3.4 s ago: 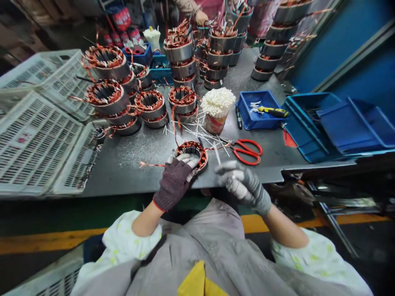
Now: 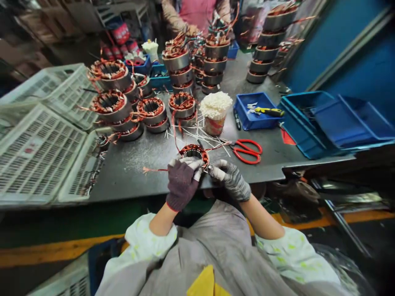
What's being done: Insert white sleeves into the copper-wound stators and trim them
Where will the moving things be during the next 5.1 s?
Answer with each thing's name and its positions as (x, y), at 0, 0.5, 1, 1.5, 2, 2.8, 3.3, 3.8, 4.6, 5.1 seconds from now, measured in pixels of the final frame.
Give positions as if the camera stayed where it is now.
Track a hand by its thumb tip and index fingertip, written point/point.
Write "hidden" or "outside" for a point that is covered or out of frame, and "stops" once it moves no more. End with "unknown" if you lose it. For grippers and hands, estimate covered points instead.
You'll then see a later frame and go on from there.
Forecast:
copper-wound stator: (193, 159) (193, 159) (193, 160) (199, 164) (203, 165) (193, 166) (191, 162) stops
thin white sleeve: (208, 167) (205, 170) (206, 170) (210, 176) (225, 178) hidden hidden hidden hidden hidden
thin white sleeve: hidden hidden hidden hidden hidden hidden (233, 107) (219, 164) (208, 180) (207, 179)
left hand: (200, 168)/(201, 164) (202, 175)/(205, 168) (203, 172)/(205, 165) (201, 176)/(201, 173) (198, 182)/(199, 176) (196, 181)/(201, 179) (193, 175)/(197, 172) stops
right hand: (211, 169)/(212, 172) (203, 173)/(201, 171) (220, 162)/(219, 167) (213, 174)/(212, 177) (212, 179)/(207, 172) (226, 119)/(227, 120) (236, 103)/(236, 106) (235, 162)/(236, 161) (220, 194)/(217, 197) (218, 193)/(214, 196)

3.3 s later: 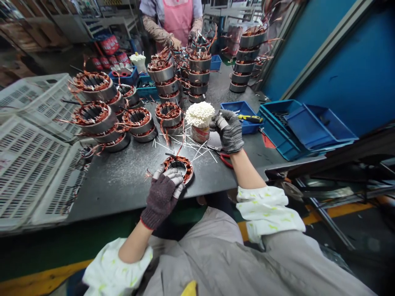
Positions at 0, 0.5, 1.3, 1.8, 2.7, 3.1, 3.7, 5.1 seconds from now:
thin white sleeve: (214, 118) (203, 172) (194, 188) (193, 188) (189, 181) (190, 180) hidden hidden
right hand: (217, 114)/(217, 116) (218, 170)/(219, 168) (207, 202)/(203, 206) (205, 201)/(201, 204) (190, 180)/(190, 181) (186, 183)/(185, 181) (188, 181)/(185, 176) (209, 114)/(211, 113)

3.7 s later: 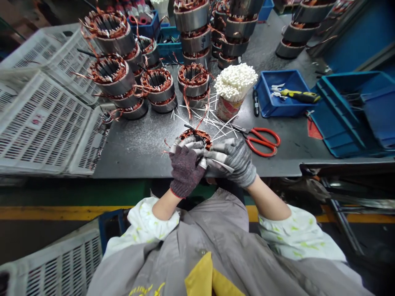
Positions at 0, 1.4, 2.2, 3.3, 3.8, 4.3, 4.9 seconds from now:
thin white sleeve: hidden hidden (212, 166) (199, 156) (202, 157) (201, 157) hidden
left hand: (206, 159)/(204, 153) (200, 167)/(202, 163) (195, 160)/(198, 152) (191, 153)/(191, 142) (197, 156)/(201, 148) (199, 158)/(201, 150) (200, 162)/(203, 153)
right hand: (207, 159)/(204, 154) (247, 80)/(250, 79) (230, 197)/(217, 194) (206, 166)/(198, 166) (206, 161)/(209, 161) (202, 159)/(203, 160) (203, 157)/(199, 155)

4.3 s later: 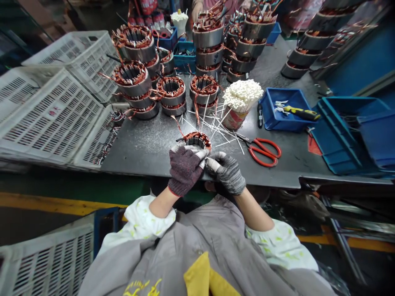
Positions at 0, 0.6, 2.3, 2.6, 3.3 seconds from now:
copper-wound stator: (196, 146) (196, 146) (210, 151) (208, 151) (206, 151)
red-handled scissors: (260, 150) (260, 150) (259, 148) (270, 158) (244, 165)
thin white sleeve: (206, 159) hidden (211, 147) (208, 147) (207, 147)
right hand: (207, 160)/(207, 161) (208, 159)/(204, 157) (250, 144)/(265, 146) (262, 158)/(263, 151) (231, 165)/(241, 158)

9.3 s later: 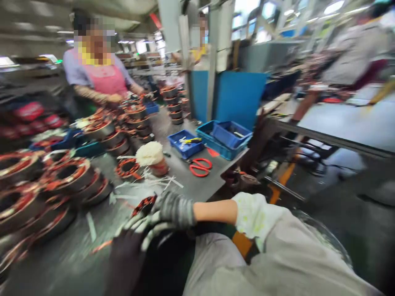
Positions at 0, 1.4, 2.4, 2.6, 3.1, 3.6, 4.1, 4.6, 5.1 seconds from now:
copper-wound stator: (145, 209) (146, 217) (144, 217) (145, 217) (144, 219) (155, 218) (154, 221) (146, 223) (143, 223)
thin white sleeve: hidden (168, 219) (159, 216) (161, 212) (159, 220) hidden hidden hidden hidden
left hand: (160, 223)/(161, 214) (155, 228)/(155, 215) (157, 225)/(156, 214) (159, 225)/(159, 216) (157, 226)/(156, 217) (167, 232)/(166, 226) (159, 237)/(160, 233) (156, 238)/(159, 229) (153, 236)/(155, 226)
right hand: (150, 237)/(144, 230) (188, 235)/(187, 240) (161, 219)/(159, 218) (160, 222)/(159, 222) (159, 220)/(162, 224) unknown

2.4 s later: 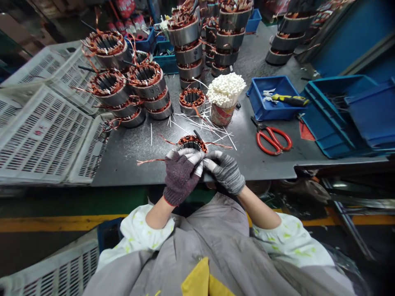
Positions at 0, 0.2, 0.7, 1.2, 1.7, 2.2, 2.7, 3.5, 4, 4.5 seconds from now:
copper-wound stator: (192, 150) (193, 151) (191, 152) (200, 157) (198, 159) (191, 156) (189, 154) (192, 151) stops
thin white sleeve: hidden hidden hidden hidden hidden hidden (209, 64) (208, 159) (207, 172) (207, 161)
left hand: (201, 164)/(204, 156) (202, 166)/(205, 158) (200, 165)/(202, 157) (206, 175)/(207, 170) (198, 174)/(199, 171) (195, 173)/(200, 168) (194, 170)/(199, 164) (196, 163)/(196, 160) (196, 163)/(196, 160) (199, 159)/(199, 153)

